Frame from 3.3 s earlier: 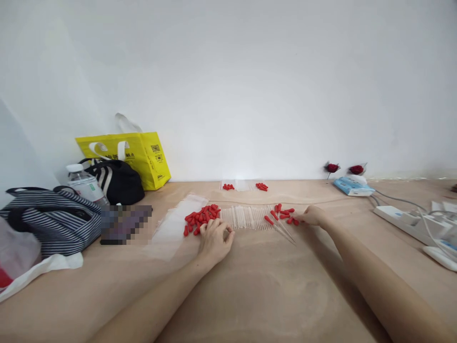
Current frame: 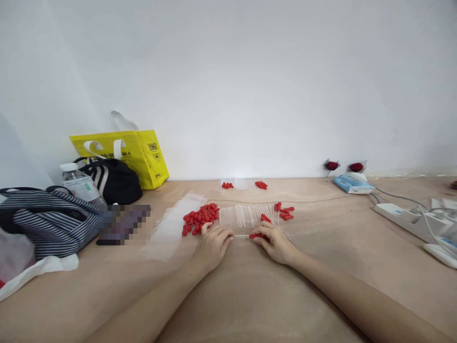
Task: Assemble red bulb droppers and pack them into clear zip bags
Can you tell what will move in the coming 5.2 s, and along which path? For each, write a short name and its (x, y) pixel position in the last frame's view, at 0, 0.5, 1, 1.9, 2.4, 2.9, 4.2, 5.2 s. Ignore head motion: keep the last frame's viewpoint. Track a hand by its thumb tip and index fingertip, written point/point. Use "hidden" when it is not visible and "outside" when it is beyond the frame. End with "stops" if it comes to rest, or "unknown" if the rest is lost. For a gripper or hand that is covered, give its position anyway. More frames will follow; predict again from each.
red rubber bulb: (255, 235) (255, 237) (255, 240) (256, 244) (256, 245) (257, 241) (281, 215) hidden
clear glass dropper tube: (239, 236) (241, 236) (242, 240) (243, 245) (242, 246) (243, 242) hidden hidden
red rubber bulb: (266, 219) (266, 219) (266, 219) (266, 219) (266, 219) (266, 219) (266, 219) (274, 210)
left hand: (230, 237)/(233, 240) (231, 238)/(240, 238) (232, 240)/(241, 241) (237, 245)/(243, 247) (237, 246)/(243, 249) (236, 243)/(240, 246) (244, 246)/(246, 243) (243, 248)/(246, 246)
right hand: (256, 237)/(251, 239) (253, 241)/(248, 241) (253, 243)/(249, 245) (252, 248)/(249, 249) (251, 249)/(247, 249) (253, 245)/(251, 244) (275, 220)/(283, 222) (278, 222)/(289, 222)

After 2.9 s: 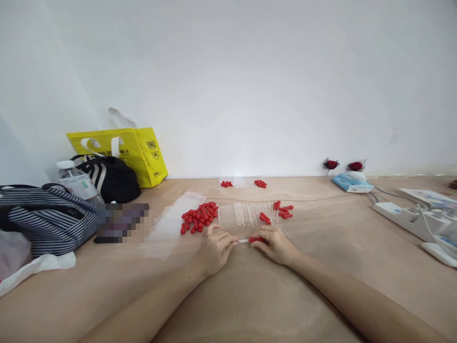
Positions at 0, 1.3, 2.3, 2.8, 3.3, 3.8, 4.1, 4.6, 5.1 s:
red rubber bulb: (256, 240) (280, 214) hidden hidden hidden hidden hidden hidden hidden
red rubber bulb: (265, 218) (265, 218) (272, 208) (278, 203) (271, 216) stops
left hand: (235, 242)/(238, 244) (243, 245)/(244, 242) (241, 246)/(244, 245) (242, 247)/(244, 246) (242, 247)/(244, 247) (242, 247)/(244, 247) (242, 247)/(244, 248) (225, 226)/(226, 228) (235, 212)/(229, 210)
right hand: (252, 244)/(249, 243) (274, 219)/(282, 221) (277, 221)/(287, 221) (276, 212)/(283, 215) (285, 209)/(294, 215) (293, 224)/(297, 219) (288, 216)/(288, 215) (303, 211)/(297, 212) (295, 227)/(306, 231)

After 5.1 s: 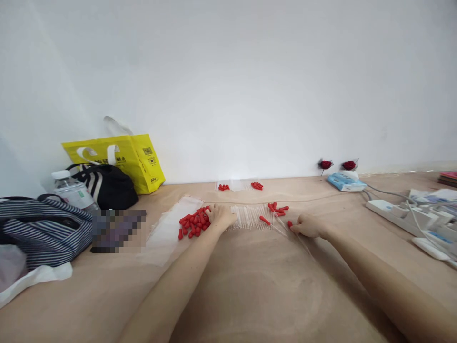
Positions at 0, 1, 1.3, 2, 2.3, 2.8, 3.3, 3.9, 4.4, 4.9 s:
red rubber bulb: (290, 225) (253, 234) (248, 240) (248, 243) (250, 246) (248, 248) (254, 241) (254, 247) (254, 248) (253, 234)
clear glass dropper tube: hidden (232, 227) (235, 240) (238, 242) (239, 246) (240, 248) (240, 243) (240, 247) (239, 248) (240, 241)
left hand: (233, 215)/(226, 214) (224, 231)/(230, 230) (226, 240)/(233, 242) (226, 243)/(237, 243) (227, 247)/(239, 245) (236, 249)/(245, 249) (233, 245)/(237, 244) (233, 248)/(237, 254) (234, 248)/(237, 254) (233, 243)/(234, 252)
right hand: (292, 228)/(302, 232) (251, 239)/(251, 240) (244, 243)/(240, 243) (244, 246)/(242, 249) (245, 248)/(243, 250) (240, 254)/(242, 254) (252, 247)/(249, 244) (248, 251)/(248, 252) (246, 250)/(247, 251) (248, 242)/(249, 239)

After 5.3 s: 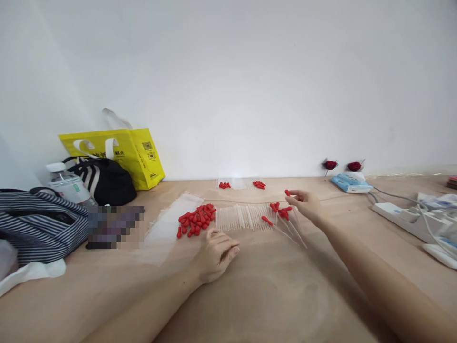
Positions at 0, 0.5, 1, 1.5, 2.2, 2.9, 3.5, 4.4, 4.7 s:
red rubber bulb: (288, 193) (289, 210) hidden hidden hidden hidden hidden hidden hidden
clear glass dropper tube: (271, 235) (297, 229) hidden hidden hidden hidden hidden hidden hidden
red rubber bulb: hidden hidden hidden (260, 236) (255, 244) (250, 241) (251, 245) (252, 251) (252, 248)
clear glass dropper tube: hidden hidden hidden hidden (237, 236) (237, 241) (238, 245) (241, 250) (241, 248)
left hand: (237, 248)/(241, 248) (237, 248)/(239, 250) (231, 221)/(230, 222) (242, 212)/(233, 208) (233, 239)/(232, 241) (231, 242)/(234, 243) (233, 245)/(237, 245) (235, 251)/(242, 253) (236, 248)/(240, 251)
right hand: (284, 198)/(285, 194) (292, 207)/(292, 204) (291, 204)/(291, 207) (261, 241)/(257, 239) (255, 249)/(249, 245) (251, 246)/(249, 247) (248, 246)/(243, 248) (245, 254)/(243, 254) (247, 254)/(246, 248)

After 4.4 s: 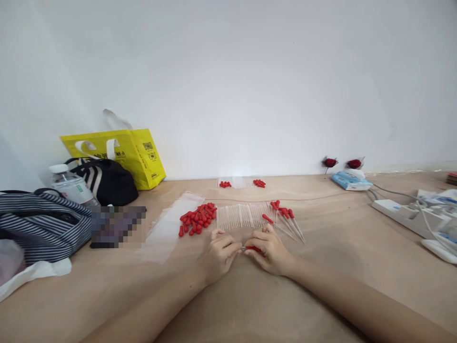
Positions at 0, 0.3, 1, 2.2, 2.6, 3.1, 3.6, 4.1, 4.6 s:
red rubber bulb: (253, 249) (253, 245) (253, 246) (285, 194) (297, 207) (291, 214) (295, 212) stops
clear glass dropper tube: (242, 248) (242, 246) (243, 247) (269, 211) (304, 227) stops
left hand: (237, 248)/(243, 250) (238, 246)/(242, 249) (237, 247)/(239, 252) (233, 239)/(234, 227) (236, 243)/(238, 240) (237, 244)/(237, 247) (233, 240)/(234, 243) (241, 211)/(235, 214) (242, 208)/(239, 210)
right hand: (246, 252)/(245, 252) (248, 251)/(247, 246) (251, 249)/(251, 250) (282, 196)/(277, 187) (295, 215)/(294, 211) (286, 208)/(284, 208) (289, 202)/(289, 205) (265, 243)/(263, 244) (259, 246)/(257, 243)

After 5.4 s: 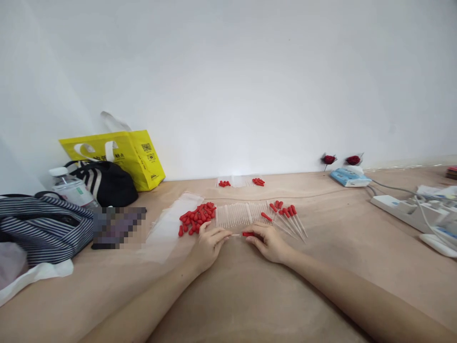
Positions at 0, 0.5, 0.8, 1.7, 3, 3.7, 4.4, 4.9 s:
red rubber bulb: (248, 234) (249, 238) (251, 240) (253, 241) (291, 201) hidden hidden hidden
clear glass dropper tube: (235, 234) (238, 238) (240, 240) (242, 241) (301, 223) hidden hidden hidden
red rubber bulb: hidden hidden hidden hidden hidden (286, 209) (271, 205) (265, 242)
left hand: (226, 236)/(234, 237) (228, 239)/(237, 238) (231, 240)/(240, 240) (236, 243)/(243, 242) (236, 239)/(237, 245) (236, 239)/(236, 246) (231, 234)/(233, 234) (252, 208)/(244, 210)
right hand: (249, 238)/(241, 237) (247, 240)/(241, 242) (247, 244)/(244, 245) (247, 243)/(247, 245) (286, 205)/(288, 205) (282, 211)/(280, 210) (274, 203)/(270, 196) (262, 246)/(256, 246)

